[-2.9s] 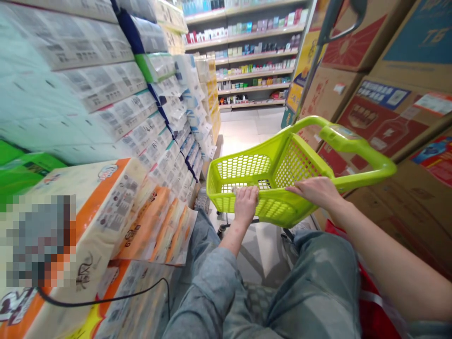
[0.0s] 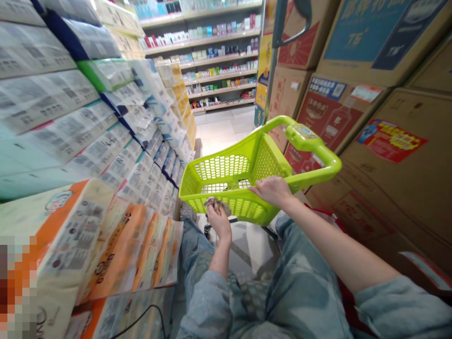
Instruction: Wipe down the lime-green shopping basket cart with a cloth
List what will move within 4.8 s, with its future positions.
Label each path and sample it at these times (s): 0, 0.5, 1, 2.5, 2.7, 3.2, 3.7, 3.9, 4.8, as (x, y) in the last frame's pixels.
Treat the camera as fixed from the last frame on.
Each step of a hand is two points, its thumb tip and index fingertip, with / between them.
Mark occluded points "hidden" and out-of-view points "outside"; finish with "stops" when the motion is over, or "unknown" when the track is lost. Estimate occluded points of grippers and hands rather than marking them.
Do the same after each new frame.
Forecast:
lime-green shopping cart: (249, 175) (249, 175) (249, 176) (249, 177) (249, 177) (249, 178) (246, 177) (245, 174) (239, 174)
grey patterned cloth: (216, 205) (216, 206) (220, 216) (236, 212) (201, 210) (194, 199) hidden hidden (191, 218)
left hand: (220, 206)/(218, 201) (215, 207)/(212, 201) (214, 216)/(216, 214) (234, 212)/(232, 208) (202, 211)/(200, 207) (198, 201)/(203, 195) (192, 206)/(197, 208) (199, 206)/(203, 211) (205, 227)/(197, 222)
right hand: (250, 188)/(261, 188) (247, 188)/(260, 189) (250, 190)/(264, 190) (250, 191)/(265, 190) (250, 191)/(265, 190) (251, 191)/(265, 190) (254, 186)/(268, 187) (256, 177)/(271, 181) (229, 195)/(241, 196)

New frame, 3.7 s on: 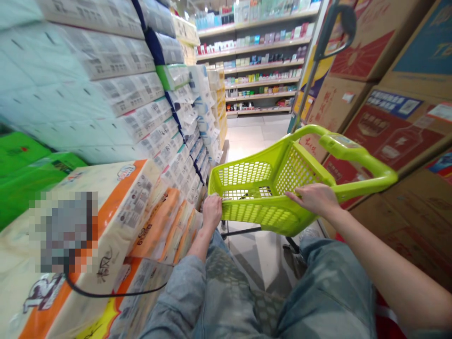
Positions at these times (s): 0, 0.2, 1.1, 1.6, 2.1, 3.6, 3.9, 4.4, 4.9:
lime-green shopping cart: (279, 183) (278, 180) (272, 179) (274, 179) (277, 181) (264, 180) (265, 180) stops
grey patterned cloth: hidden hidden (218, 210) (229, 223) (226, 220) (224, 219) (230, 221) (242, 228) (227, 207)
left hand: (221, 199)/(224, 202) (227, 201)/(229, 206) (230, 222)/(223, 216) (232, 223)/(232, 224) (225, 215)/(227, 219) (235, 224)/(239, 216) (241, 222)/(241, 219) (248, 229)/(250, 225) (234, 206)/(237, 208)
right hand: (287, 193)/(302, 198) (291, 185)/(305, 192) (259, 197)/(270, 201) (260, 197)/(270, 201) (262, 198)/(271, 202) (268, 192)/(275, 199) (264, 193)/(272, 200) (256, 201)/(265, 211) (261, 200)/(269, 209)

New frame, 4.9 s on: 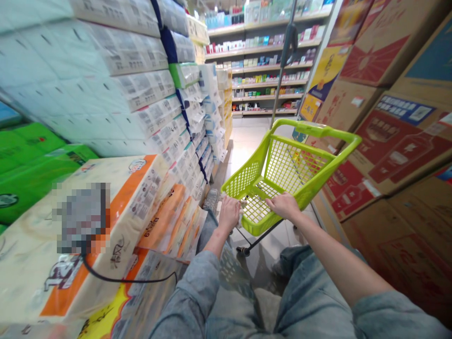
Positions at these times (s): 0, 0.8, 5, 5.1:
lime-green shopping cart: (274, 180) (277, 178) (283, 181) (283, 181)
grey patterned cloth: (232, 204) (243, 208) hidden (259, 235)
left hand: (239, 204)/(242, 206) (248, 212)/(250, 205) unknown

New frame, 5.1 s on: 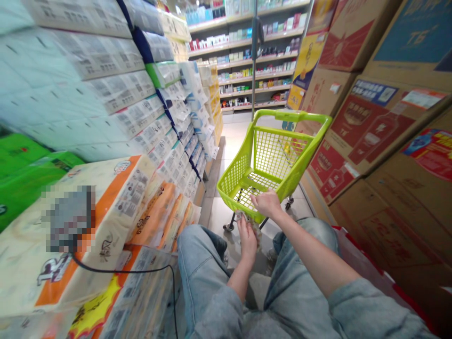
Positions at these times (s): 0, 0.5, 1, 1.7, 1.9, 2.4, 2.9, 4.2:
lime-green shopping cart: (266, 170) (267, 170) (266, 171) (266, 171) (265, 172) (261, 174) (248, 176) (246, 177)
grey patterned cloth: (246, 223) (249, 224) (240, 208) (221, 196) (222, 197) (226, 202) (213, 209) (226, 201)
left hand: (247, 223)/(243, 213) (250, 225)/(248, 213) (253, 225)/(252, 207) (232, 210)/(240, 197) (237, 209)/(244, 201) (244, 212)/(247, 209) (230, 216)/(234, 212) (221, 203)/(220, 191)
right hand: (251, 195)/(258, 203) (252, 196)/(260, 203) (252, 195)/(259, 203) (251, 196)/(260, 203) (255, 197)/(263, 205) (258, 201)/(269, 210) (251, 204)/(263, 210) (248, 211)/(255, 220)

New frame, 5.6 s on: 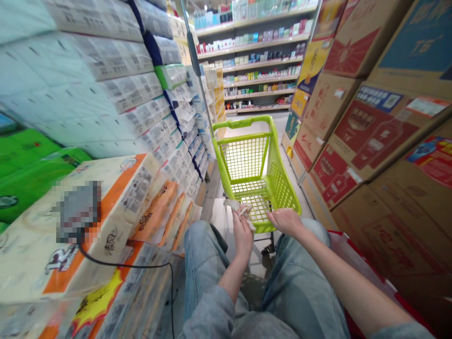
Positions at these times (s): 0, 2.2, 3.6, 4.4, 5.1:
lime-green shopping cart: (253, 181) (251, 179) (249, 178) (246, 182) (244, 185)
grey patterned cloth: (241, 211) hidden (243, 216) (237, 214) (221, 197)
right hand: (267, 213)/(275, 221) (269, 212)/(279, 221) (252, 207)/(255, 219) (252, 219)/(248, 218) (243, 226)/(238, 219)

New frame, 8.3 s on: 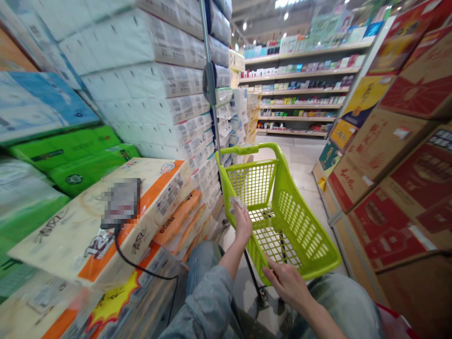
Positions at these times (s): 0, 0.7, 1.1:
grey patterned cloth: (237, 205) (228, 201) (252, 227)
left hand: (248, 211)/(236, 201) (244, 202)/(233, 194) (258, 232)/(252, 220)
right hand: (265, 268)/(259, 254) (272, 271)/(265, 259) (282, 268)/(275, 261)

